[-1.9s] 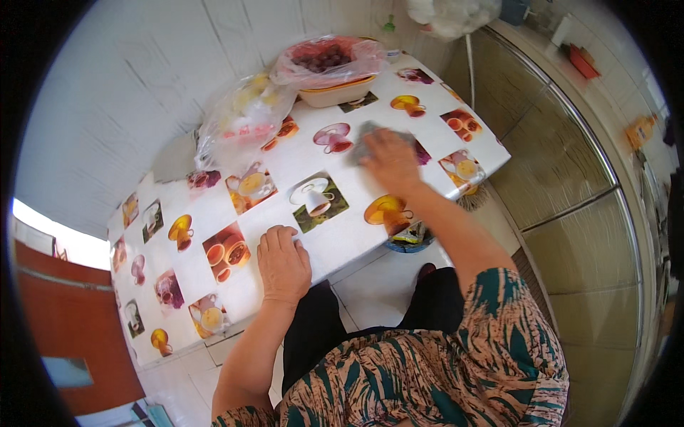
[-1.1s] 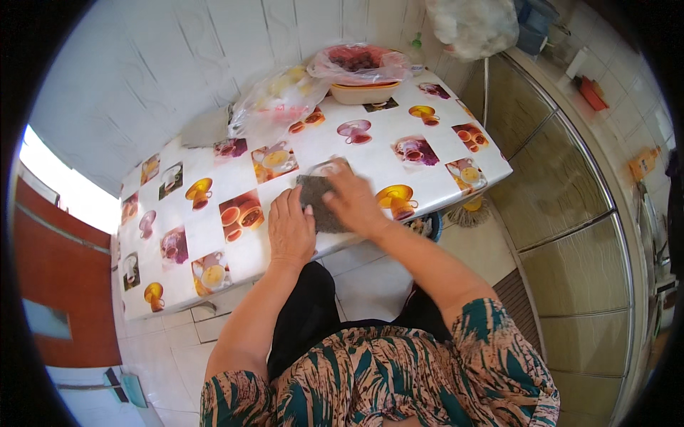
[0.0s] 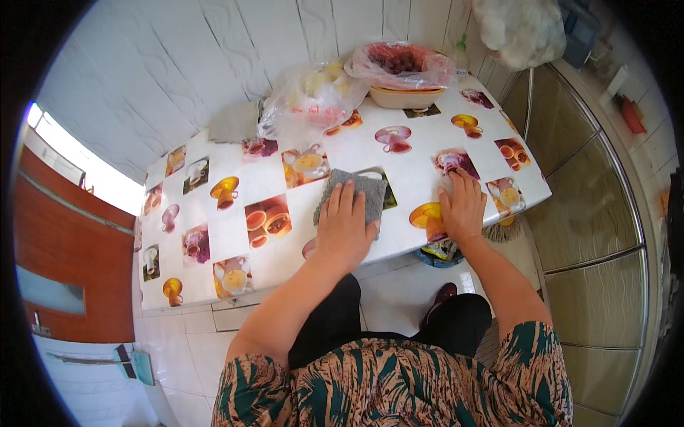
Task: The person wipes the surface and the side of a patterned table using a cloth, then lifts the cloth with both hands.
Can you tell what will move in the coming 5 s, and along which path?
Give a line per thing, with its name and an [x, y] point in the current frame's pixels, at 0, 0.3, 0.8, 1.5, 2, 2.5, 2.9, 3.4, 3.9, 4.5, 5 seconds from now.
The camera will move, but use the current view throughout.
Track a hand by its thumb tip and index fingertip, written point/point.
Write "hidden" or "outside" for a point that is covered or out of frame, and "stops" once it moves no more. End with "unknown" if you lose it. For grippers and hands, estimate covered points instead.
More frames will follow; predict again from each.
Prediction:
dark gray cleaning cloth: [352, 200] [352, 182] [372, 122] [373, 161] [288, 167] [255, 139] [353, 178] [209, 193] [243, 154] [218, 179] [402, 194]
left hand: [376, 222]/[362, 190] [377, 208]/[359, 175] [383, 136]/[374, 117] [387, 188]/[386, 160] [310, 183]/[297, 160] [287, 145]/[275, 130] [373, 210]/[370, 180] [231, 195]/[219, 179] [264, 161]/[257, 146] [233, 184]/[222, 163] [416, 218]/[420, 190]

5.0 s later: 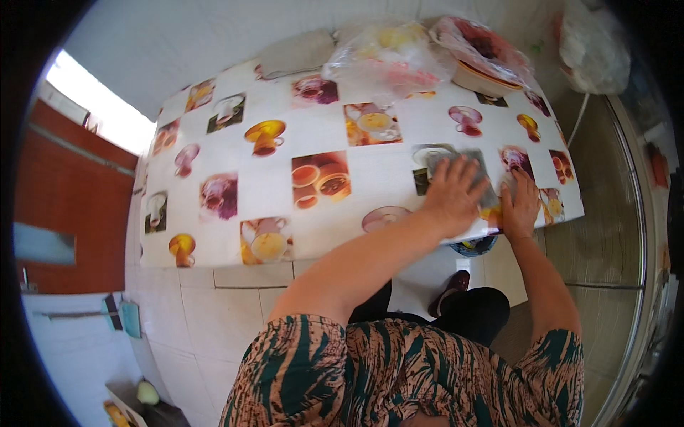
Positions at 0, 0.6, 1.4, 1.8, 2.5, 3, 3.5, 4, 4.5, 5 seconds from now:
dark gray cleaning cloth: [463, 178] [172, 233] [215, 95] [158, 157] [317, 218] [154, 237] [257, 243] [443, 204] [319, 226] [169, 251]
left hand: [472, 206]/[481, 179] [191, 233]/[172, 218] [232, 95]/[220, 84] [168, 159]/[156, 150] [342, 240]/[330, 206] [166, 226]/[149, 222] [280, 252]/[266, 227] [456, 231]/[468, 204] [322, 249]/[340, 223] [184, 261]/[165, 235]
right hand: [506, 188]/[516, 172] [507, 185]/[517, 169] [515, 196]/[523, 177] [515, 194]/[522, 177] [514, 185]/[519, 177] [501, 288]/[499, 282] [437, 305]/[434, 299] [435, 307]/[432, 301] [429, 311]/[430, 304] [424, 309]/[425, 304]

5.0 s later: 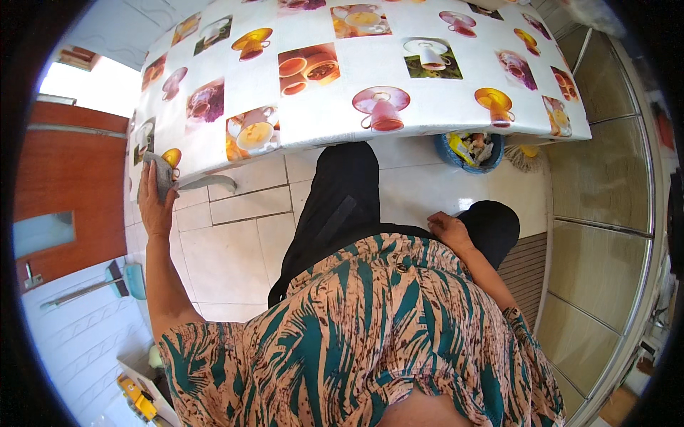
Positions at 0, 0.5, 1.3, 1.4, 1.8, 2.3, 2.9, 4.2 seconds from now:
dark gray cleaning cloth: [159, 175] [302, 120] [380, 104] [308, 105] [178, 154] [372, 84] [161, 149] [450, 81]
left hand: [175, 184]/[154, 158] [327, 145]/[314, 100] [392, 138]/[400, 94] [324, 136]/[321, 97] [192, 143]/[180, 132] [394, 99]/[386, 69] [172, 145]/[159, 137] [454, 98]/[456, 69]
right hand: [428, 225]/[430, 220] [420, 222]/[421, 216] [422, 225]/[423, 219] [422, 225]/[423, 219] [422, 226]/[423, 221] [434, 230]/[433, 225] [420, 228]/[419, 226] [446, 234]/[442, 227]

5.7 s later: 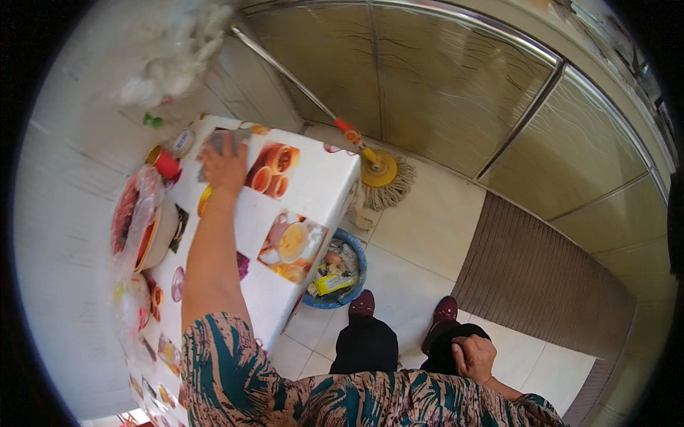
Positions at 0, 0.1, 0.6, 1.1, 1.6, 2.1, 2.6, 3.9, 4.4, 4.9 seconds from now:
dark gray cleaning cloth: [223, 151] [218, 153] [311, 177] [233, 374] outside [236, 338] [339, 335] [425, 170] [398, 240] [417, 213]
left hand: [239, 146]/[220, 136] [236, 142]/[218, 135] [334, 187]/[319, 156] [253, 383]/[237, 366] outside/[209, 424] [265, 346]/[233, 319] [340, 337]/[350, 312] [294, 330]/[273, 264] [277, 371]/[227, 285] [287, 365]/[243, 276]
right hand: [453, 347]/[455, 343] [457, 348]/[459, 345] [460, 345]/[463, 345] [450, 342]/[453, 341] [454, 336]/[456, 335] [450, 339]/[454, 339] [394, 371]/[394, 345] [415, 179]/[411, 180] [395, 238]/[397, 251] [425, 209]/[400, 210]

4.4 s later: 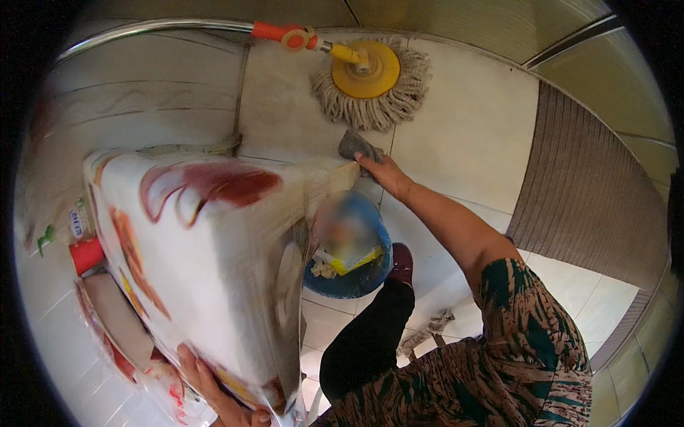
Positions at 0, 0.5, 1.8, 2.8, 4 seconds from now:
dark gray cleaning cloth: [359, 149] [360, 151] [366, 207] [345, 144] [537, 364]
left hand: [267, 410]/[189, 359] [269, 411]/[193, 353] [268, 400]/[199, 346] [271, 413]/[200, 352] [267, 341]/[229, 310]
right hand: [354, 153]/[364, 158] [370, 148]/[337, 147] [392, 168]/[353, 170] [340, 161]/[340, 162] [563, 358]/[550, 350]

